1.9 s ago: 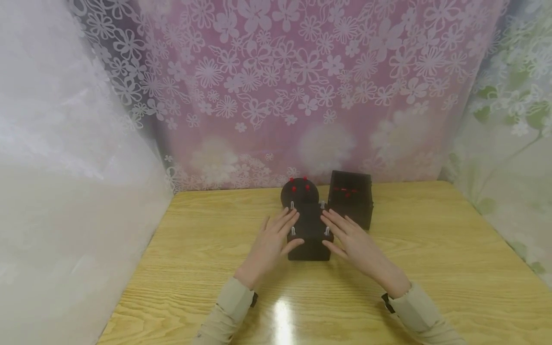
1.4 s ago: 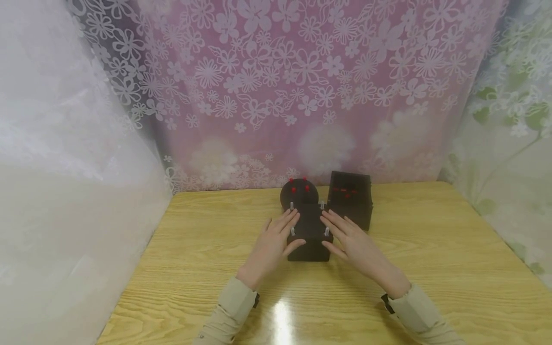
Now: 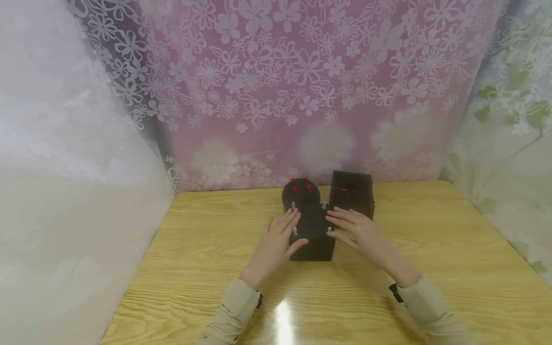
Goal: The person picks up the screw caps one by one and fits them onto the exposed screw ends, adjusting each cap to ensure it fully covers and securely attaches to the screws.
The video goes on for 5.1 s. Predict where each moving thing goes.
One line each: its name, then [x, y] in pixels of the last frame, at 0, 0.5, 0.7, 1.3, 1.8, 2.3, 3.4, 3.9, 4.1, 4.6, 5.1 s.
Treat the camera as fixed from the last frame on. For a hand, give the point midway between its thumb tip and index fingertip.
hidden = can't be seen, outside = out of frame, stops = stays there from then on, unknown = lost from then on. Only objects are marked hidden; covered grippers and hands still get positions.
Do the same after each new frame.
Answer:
red screw cap: hidden hidden hidden hidden hidden hidden [342, 189] [343, 189] [342, 188] [334, 189] [320, 189]
right hand: [334, 224] [348, 181] [350, 180] [352, 189] [353, 191] [353, 191] [347, 186] [349, 184] [348, 183] [338, 184] [324, 185]

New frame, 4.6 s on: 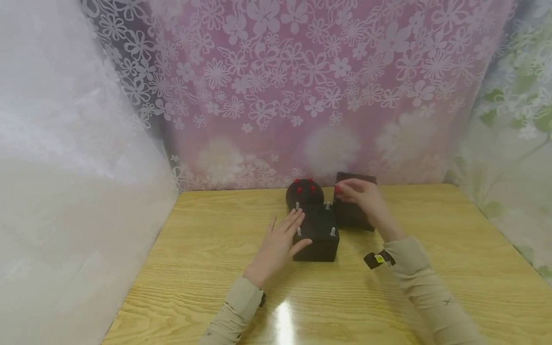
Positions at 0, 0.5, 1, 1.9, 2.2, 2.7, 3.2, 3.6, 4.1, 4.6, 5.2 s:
red screw cap: [338, 190] [324, 190] [309, 193] [299, 200] stops
right hand: [343, 185] [328, 186] [314, 191] [304, 198] [303, 199] [302, 201] [304, 192] [314, 187] [338, 173] [350, 167] [351, 181]

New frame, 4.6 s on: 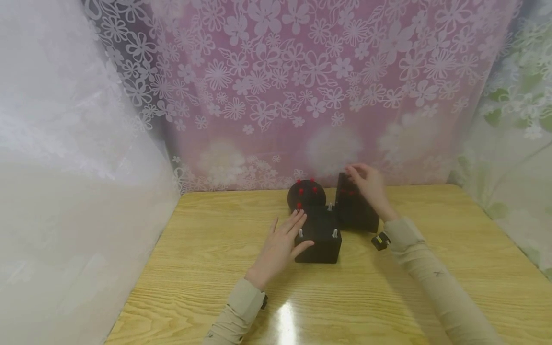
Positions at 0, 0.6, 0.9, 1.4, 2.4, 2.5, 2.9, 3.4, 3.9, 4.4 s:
right hand: [352, 168] [353, 182] [353, 188] [352, 192] [357, 196] [353, 194] [352, 191] [349, 182] [350, 181] [349, 186]

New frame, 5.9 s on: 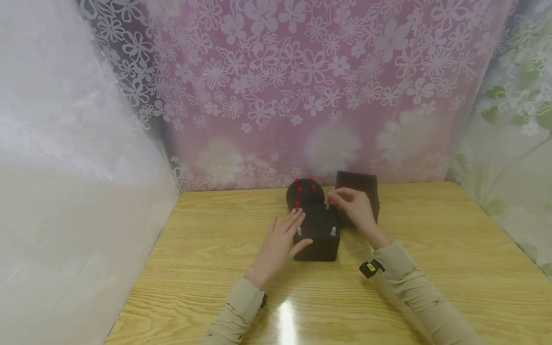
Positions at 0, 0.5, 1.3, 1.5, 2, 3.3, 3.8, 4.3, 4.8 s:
right hand: [334, 194] [335, 196] [339, 196] [346, 191] [355, 180] [347, 189] [347, 190] [344, 197] [345, 199]

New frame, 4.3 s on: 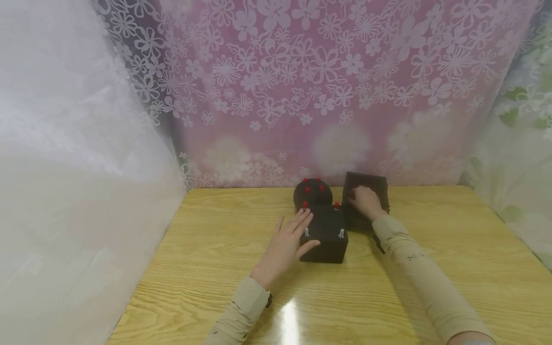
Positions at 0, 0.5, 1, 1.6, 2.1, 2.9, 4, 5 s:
red screw cap: hidden hidden hidden [352, 194] [352, 193] [348, 199] [327, 205] [312, 222]
right hand: [353, 198] [354, 200] [356, 193] [357, 191] [360, 188] [357, 194] [335, 204] [315, 222]

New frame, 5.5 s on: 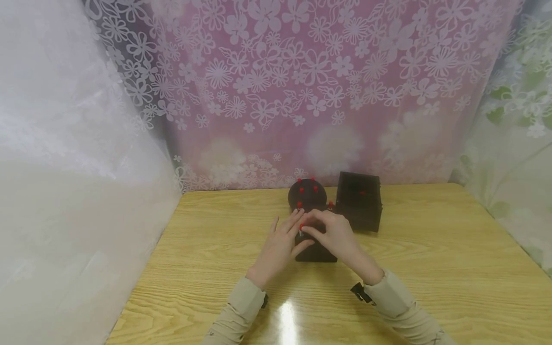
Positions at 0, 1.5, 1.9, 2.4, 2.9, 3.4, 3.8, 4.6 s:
right hand: [307, 226] [319, 215] [335, 198] [351, 177] [356, 181] [360, 195] [360, 197] [363, 199]

